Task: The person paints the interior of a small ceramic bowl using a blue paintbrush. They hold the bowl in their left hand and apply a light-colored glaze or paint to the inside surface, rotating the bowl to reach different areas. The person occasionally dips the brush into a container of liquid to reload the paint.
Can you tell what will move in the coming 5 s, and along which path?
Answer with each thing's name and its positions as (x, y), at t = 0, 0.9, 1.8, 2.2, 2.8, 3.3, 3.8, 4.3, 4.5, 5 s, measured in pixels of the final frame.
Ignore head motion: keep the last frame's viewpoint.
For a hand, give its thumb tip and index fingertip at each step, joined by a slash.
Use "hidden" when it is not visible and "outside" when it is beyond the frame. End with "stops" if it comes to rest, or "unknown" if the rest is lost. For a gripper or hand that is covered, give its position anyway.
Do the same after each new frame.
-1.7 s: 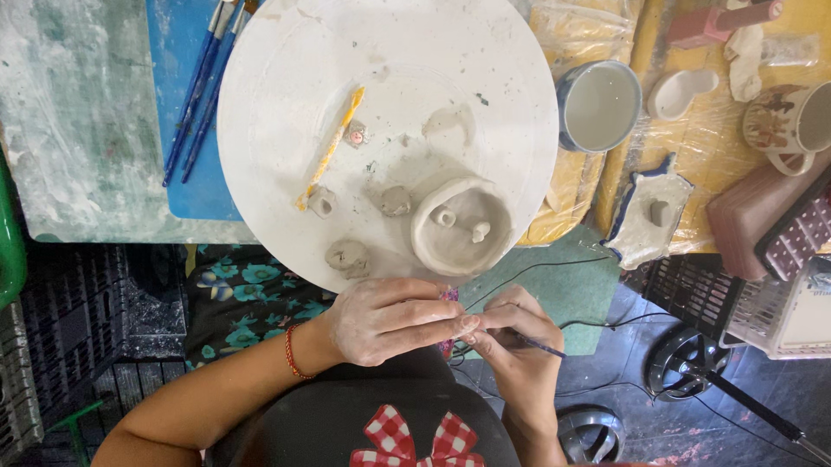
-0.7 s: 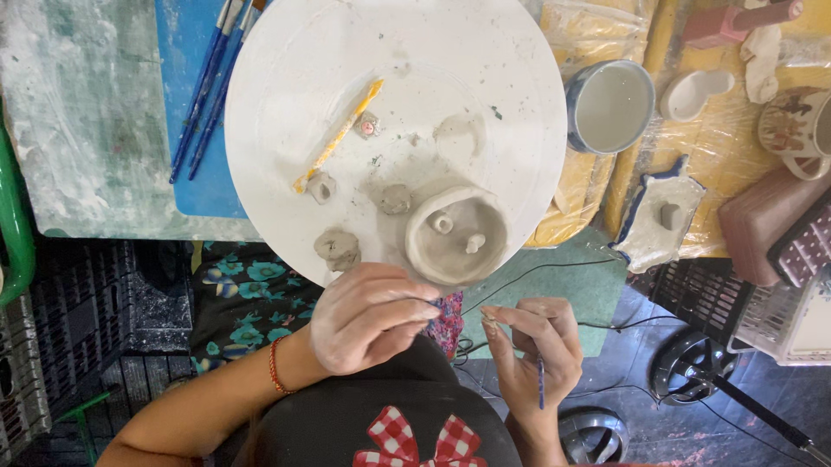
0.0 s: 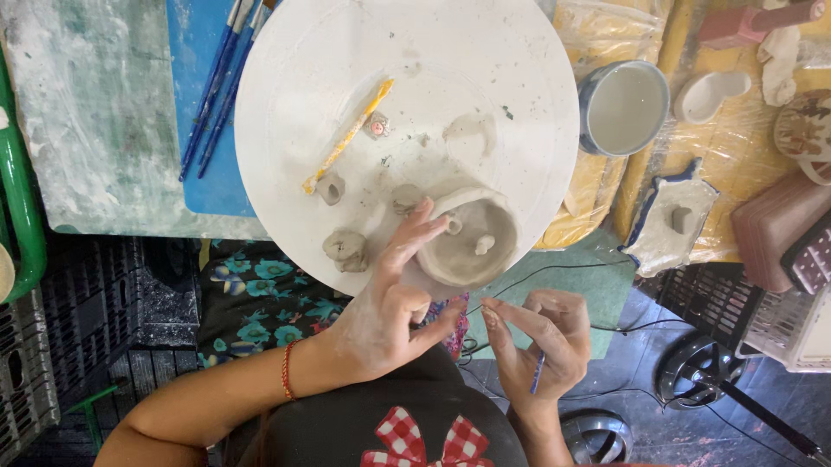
small grey clay bowl: (467, 237) (479, 270) (484, 292) (478, 287) (484, 281) (482, 286) stops
thin blue paintbrush: (539, 366) (613, 329) (608, 159) (602, 161) (527, 380) (519, 354) (532, 361) (536, 370) (529, 359) (591, 378)
left hand: (457, 314)/(411, 311) (473, 323)/(441, 311) (474, 336)/(434, 302) (473, 337)/(460, 285) (487, 326)/(439, 284) (471, 343)/(446, 295) (485, 339)/(446, 297) (480, 336)/(453, 295) (481, 336)/(452, 296) (486, 324)/(429, 307)
right hand: (483, 309)/(503, 301) (584, 273)/(581, 262) (578, 161)/(607, 132) (566, 168)/(600, 136) (489, 353)/(508, 322) (445, 347)/(455, 302) (460, 366)/(479, 312) (474, 356)/(485, 324) (470, 354)/(478, 323) (684, 456)/(624, 367)

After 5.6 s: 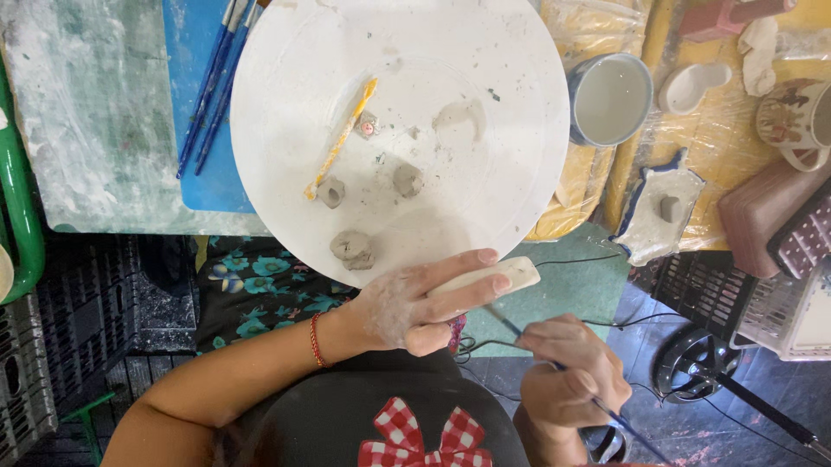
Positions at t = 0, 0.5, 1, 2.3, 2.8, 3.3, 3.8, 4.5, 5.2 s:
small grey clay bowl: (486, 282) (483, 278) (481, 272) (476, 268) (477, 274) (476, 273) (482, 280) (472, 261) (476, 268)
thin blue paintbrush: (574, 383) (575, 377) (570, 376) (557, 379) (585, 380) (532, 377) (544, 366) (666, 197) (564, 367)
left hand: (454, 296)/(420, 322) (451, 297)/(430, 317) (447, 288)/(427, 313) (476, 306)/(435, 290) (480, 308)/(426, 297) (483, 287)/(440, 304) (447, 297)/(425, 316) (478, 296)/(430, 288) (472, 297)/(427, 302)
right hand: (587, 367)/(534, 335) (571, 349)/(531, 332) (578, 356)/(535, 328) (568, 365)/(531, 341) (590, 354)/(542, 335) (536, 391)/(524, 356) (557, 371)/(539, 341) (679, 171)/(662, 173) (599, 394)/(587, 363)

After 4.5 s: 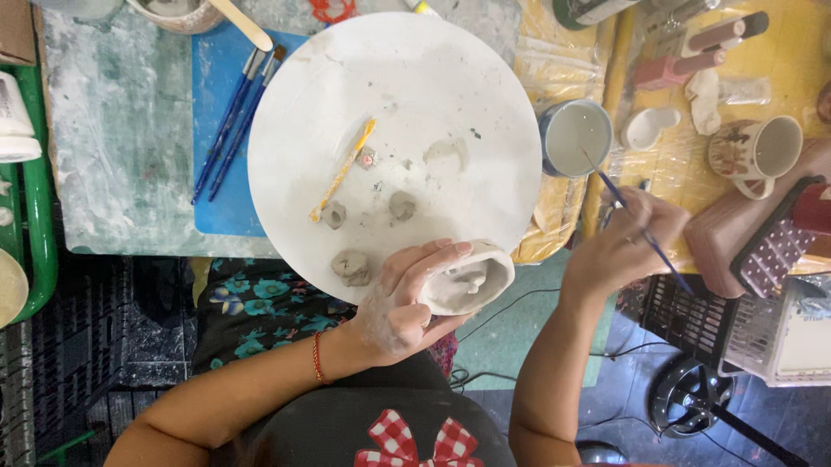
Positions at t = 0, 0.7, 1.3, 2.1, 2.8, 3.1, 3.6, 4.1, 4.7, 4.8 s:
thin blue paintbrush: (636, 221) (553, 377) (510, 388) (540, 375) (539, 372) (533, 391) (535, 370) (536, 372) (516, 372) (507, 386)
left hand: (471, 312)/(428, 301) (466, 313)/(425, 314) (468, 308)/(431, 321) (462, 305)/(424, 318) (467, 300)/(430, 318) (464, 293)/(427, 317) (463, 303)/(442, 303) (474, 298)/(422, 299) (468, 300)/(427, 310) (466, 300)/(428, 313)
right hand: (645, 198)/(631, 200) (586, 400)/(574, 373) (509, 391)/(504, 369) (519, 349)/(526, 342) (528, 361)/(543, 351) (515, 383)/(519, 358) (552, 382)/(542, 355) (525, 360)/(525, 339) (511, 372)/(514, 350) (484, 370)/(494, 350)

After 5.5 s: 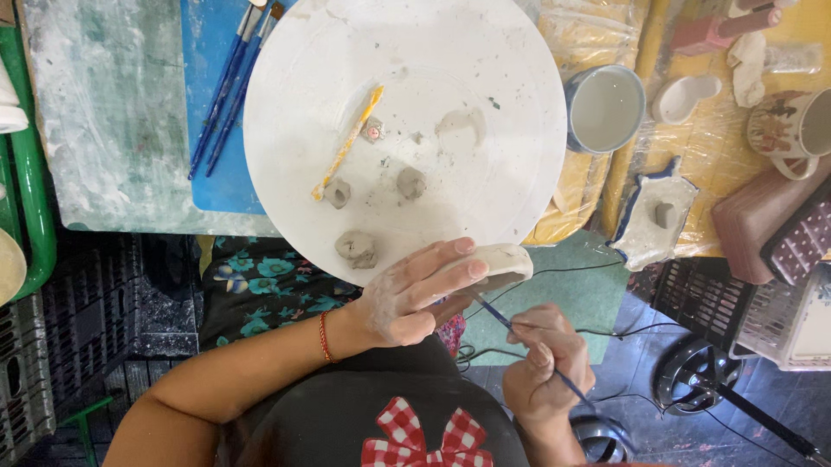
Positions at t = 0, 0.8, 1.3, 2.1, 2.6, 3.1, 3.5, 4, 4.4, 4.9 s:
small grey clay bowl: (480, 270) (482, 267) (476, 261) (462, 243) stops
thin blue paintbrush: (548, 363) (580, 368) (605, 385) (604, 367) (560, 411) (540, 417) (545, 410) (531, 398) (525, 387) (565, 331)
left hand: (475, 291)/(427, 310) (452, 302)/(422, 305) (482, 303)/(440, 292) (410, 324)/(418, 304) (477, 365)/(486, 361) (482, 367)/(484, 366) (480, 355)/(495, 358) (469, 337)/(487, 341) (462, 339)/(474, 340) (432, 332)/(435, 301)
right hand: (538, 350)/(535, 330) (592, 371)/(568, 339) (653, 403)/(616, 374) (694, 398)/(636, 368) (482, 369)/(514, 354) (488, 383)/(504, 368) (492, 358)/(517, 354) (484, 343)/(502, 338) (490, 331)/(509, 331) (509, 311)/(505, 307)

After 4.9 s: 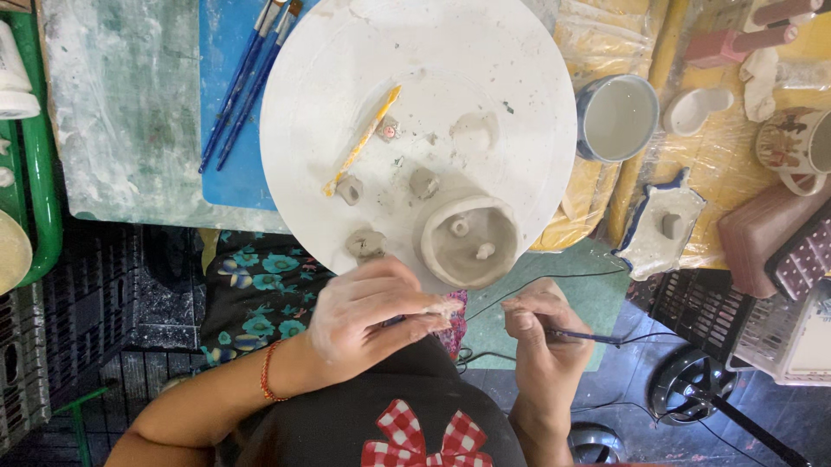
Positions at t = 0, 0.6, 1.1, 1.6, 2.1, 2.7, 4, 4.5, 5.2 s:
thin blue paintbrush: (571, 335) (574, 304) (643, 116) (634, 236) (573, 297) (560, 302) (501, 322) (597, 355) (554, 315)
left hand: (439, 329)/(444, 299) (441, 313)/(432, 295) (451, 334)/(459, 315) (453, 356)/(450, 337) (455, 356)/(450, 340) (455, 358)/(451, 342) (447, 354)/(438, 344) (449, 333)/(443, 320) (447, 337)/(442, 321)
right hand: (516, 312)/(512, 308) (531, 266)/(545, 270) (616, 132)/(635, 118) (576, 200)/(587, 200) (503, 276)/(517, 274) (521, 267)/(501, 268) (460, 311)/(464, 250) (673, 423)/(608, 327) (556, 282)/(519, 283)

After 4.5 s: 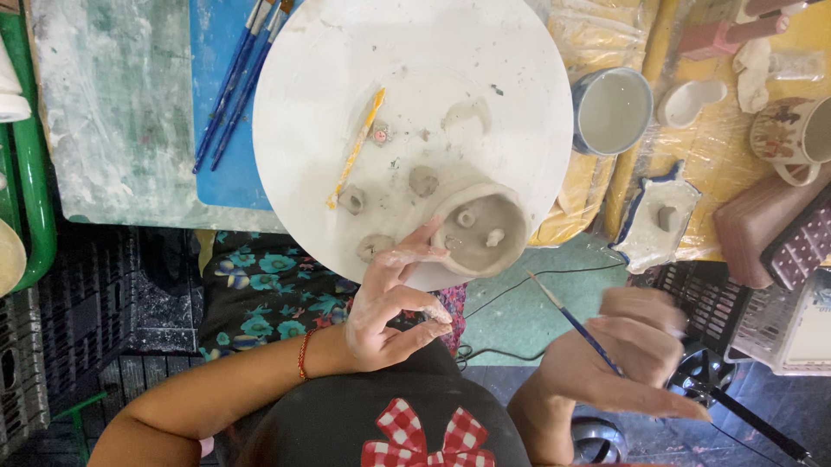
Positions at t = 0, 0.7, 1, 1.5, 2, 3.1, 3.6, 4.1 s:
thin blue paintbrush: (597, 348) (554, 309) (558, 306) (565, 300) (553, 307) (554, 306) (552, 279) (534, 307)
right hand: (673, 413)/(608, 319) (556, 276)/(519, 278) (551, 273)/(516, 278) (550, 257)/(517, 273) (543, 269)/(514, 278) (552, 264)/(519, 269) (538, 235)/(508, 246) (529, 271)/(504, 276)

